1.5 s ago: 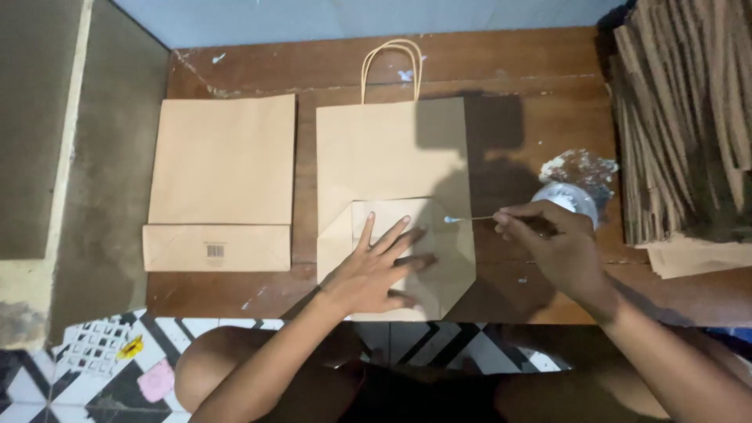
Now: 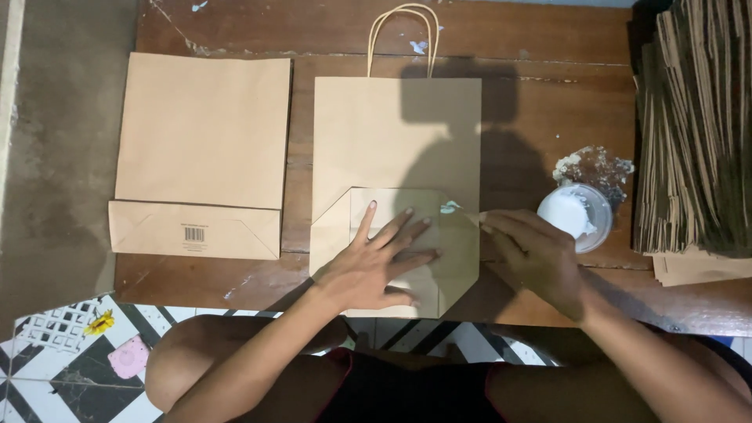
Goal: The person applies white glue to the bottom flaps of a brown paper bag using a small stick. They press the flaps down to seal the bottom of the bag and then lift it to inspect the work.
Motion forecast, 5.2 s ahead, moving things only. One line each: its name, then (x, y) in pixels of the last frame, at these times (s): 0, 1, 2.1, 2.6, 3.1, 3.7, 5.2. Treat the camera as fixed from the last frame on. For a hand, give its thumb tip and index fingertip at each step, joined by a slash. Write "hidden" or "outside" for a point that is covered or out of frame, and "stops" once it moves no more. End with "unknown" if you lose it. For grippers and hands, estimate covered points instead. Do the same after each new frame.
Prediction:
thin wooden glue stick: (472, 217) (471, 214) (479, 218) (484, 219) (486, 218) (483, 228) (487, 230)
left hand: (423, 308)/(436, 256) (425, 306)/(439, 253) (406, 262)/(425, 215) (413, 265)/(426, 221) (411, 265)/(425, 220) (406, 264)/(421, 224) (410, 267)/(419, 227)
right hand: (488, 229)/(481, 217) (485, 225)/(477, 216) (495, 229)/(488, 218) (492, 226)/(487, 211) (497, 235)/(486, 224) (511, 257)/(482, 236) (505, 253)/(483, 222)

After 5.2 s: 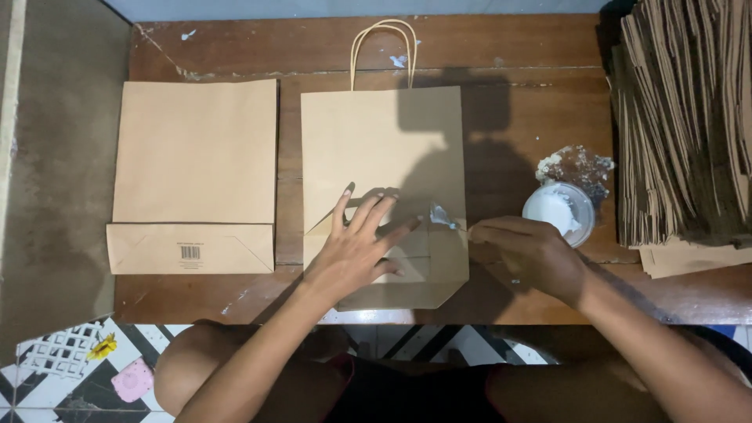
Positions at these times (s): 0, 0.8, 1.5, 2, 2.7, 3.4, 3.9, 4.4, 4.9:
thin wooden glue stick: (474, 231) (457, 230) (460, 237) (467, 232) (468, 228) (457, 219) (598, 204) (592, 198) (581, 204)
left hand: (401, 272)/(407, 232) (396, 269)/(403, 237) (400, 271)/(407, 233) (397, 270)/(403, 238) (397, 269)/(402, 236) (397, 271)/(401, 239) (348, 253)/(351, 233) (333, 256)/(336, 232) (336, 254)/(340, 225)
right hand: (492, 253)/(469, 224) (466, 255)/(455, 235) (470, 256)/(456, 241) (484, 252)/(468, 230) (500, 242)/(475, 227) (477, 240)/(451, 227) (607, 214)/(604, 198) (599, 208)/(592, 194) (584, 214)/(580, 195)

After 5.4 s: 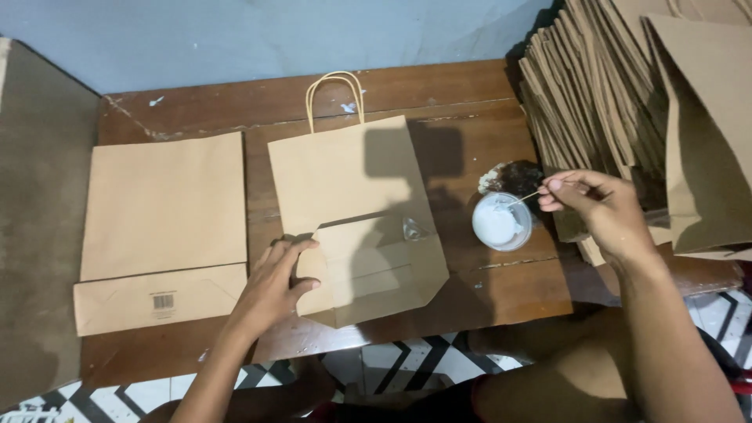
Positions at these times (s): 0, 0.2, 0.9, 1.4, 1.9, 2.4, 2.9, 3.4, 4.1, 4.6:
thin wooden glue stick: (532, 195) (503, 202) (326, 260) (317, 268) (323, 259) (329, 258) (329, 267) (326, 251) (332, 256) (330, 257)
left hand: (316, 284)/(315, 245) (311, 280)/(308, 241) (291, 281)/(300, 243) (267, 276)/(291, 243) (289, 265)/(295, 233) (290, 265)/(296, 250) (285, 267)/(291, 255) (327, 316)/(313, 290) (332, 307)/(320, 286) (340, 316)/(329, 285)
right hand: (550, 188)/(544, 181) (527, 196)/(524, 189) (334, 260)/(325, 252) (334, 286)/(320, 274) (340, 279)/(324, 264) (353, 277)/(334, 265) (348, 291)/(328, 276) (343, 270)/(327, 258) (357, 276)/(338, 264) (351, 273)/(337, 267)

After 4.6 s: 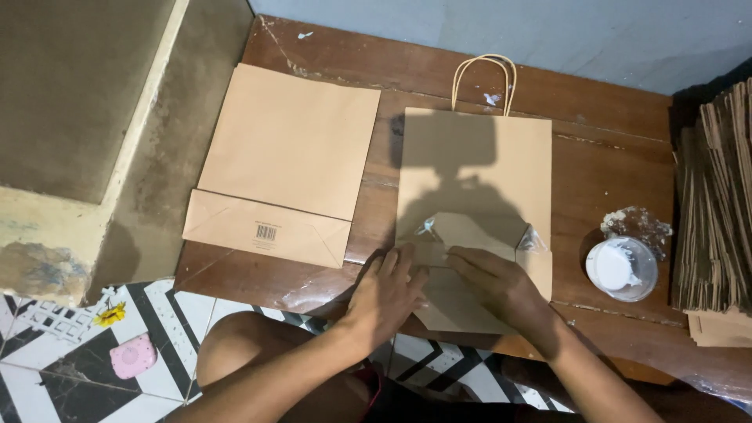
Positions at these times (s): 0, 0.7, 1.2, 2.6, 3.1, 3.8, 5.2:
thin wooden glue stick: (445, 246) (444, 251) (450, 250) (451, 252) (662, 273) (675, 284) (438, 250)
left hand: (426, 304)/(422, 271) (415, 301)/(409, 274) (419, 301)/(416, 270) (426, 302)/(413, 274) (426, 302)/(412, 276) (437, 300)/(417, 258) (414, 298)/(409, 241)
right hand: (461, 269)/(450, 258) (453, 279)/(450, 269) (453, 272)/(454, 265) (450, 261)/(454, 257) (676, 288)/(679, 277) (705, 303)/(702, 295) (443, 259)/(435, 251)

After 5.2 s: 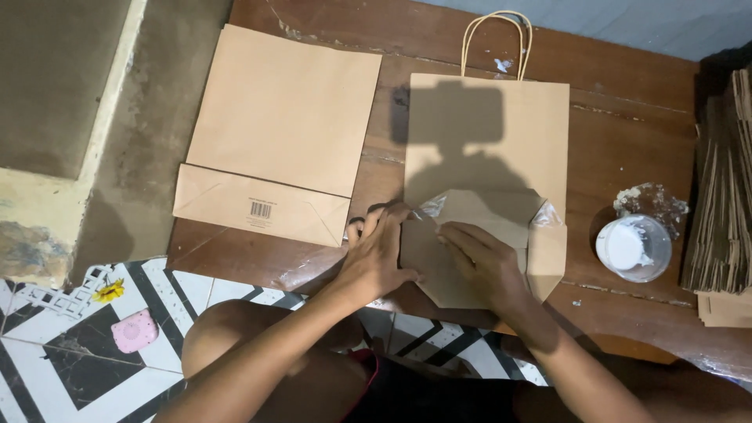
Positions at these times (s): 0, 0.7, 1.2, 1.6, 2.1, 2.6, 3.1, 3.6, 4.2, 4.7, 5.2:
thin wooden glue stick: (441, 229) (442, 228) (457, 231) (462, 229) (464, 223) (459, 223) (445, 232) (458, 233) (470, 213) (446, 235) (439, 234)
left hand: (414, 278)/(410, 219) (415, 278)/(410, 213) (417, 278)/(414, 215) (414, 278)/(413, 213) (415, 276)/(410, 209) (415, 276)/(409, 208) (410, 276)/(414, 207) (414, 277)/(413, 206) (415, 277)/(408, 206) (412, 277)/(412, 204) (415, 276)/(417, 205)
right hand: (445, 238)/(437, 230) (462, 250)/(448, 237) (472, 247)/(462, 238) (477, 244)/(465, 236) (477, 239)/(467, 231) (472, 240)/(462, 232) (453, 255)/(444, 245) (471, 255)/(463, 244) (481, 233)/(474, 221) (460, 260)/(450, 249) (439, 279)/(447, 246)

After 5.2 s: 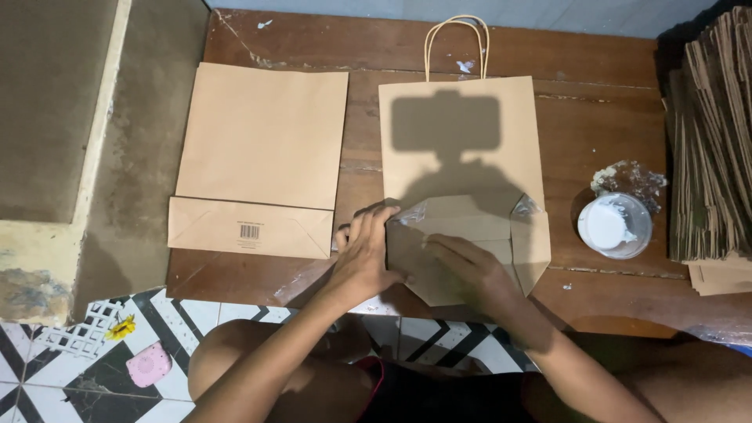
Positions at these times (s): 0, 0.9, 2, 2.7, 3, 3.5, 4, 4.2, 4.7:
thin wooden glue stick: (423, 236) (638, 240) (632, 251) stops
left hand: (404, 280)/(397, 211) (400, 262)/(408, 192) (382, 255)/(390, 225) (449, 283)/(443, 258) (448, 279)/(448, 253) (445, 278)/(448, 252) (406, 268)/(396, 217) (407, 267)/(411, 232) (482, 229)/(469, 211)
right hand: (429, 281)/(431, 247) (646, 253)/(644, 240) (517, 264)/(510, 238) (420, 223)/(431, 179) (423, 229)/(436, 177) (455, 224)/(470, 177) (485, 205)/(485, 176) (485, 206)/(487, 174) (478, 211)/(484, 175)

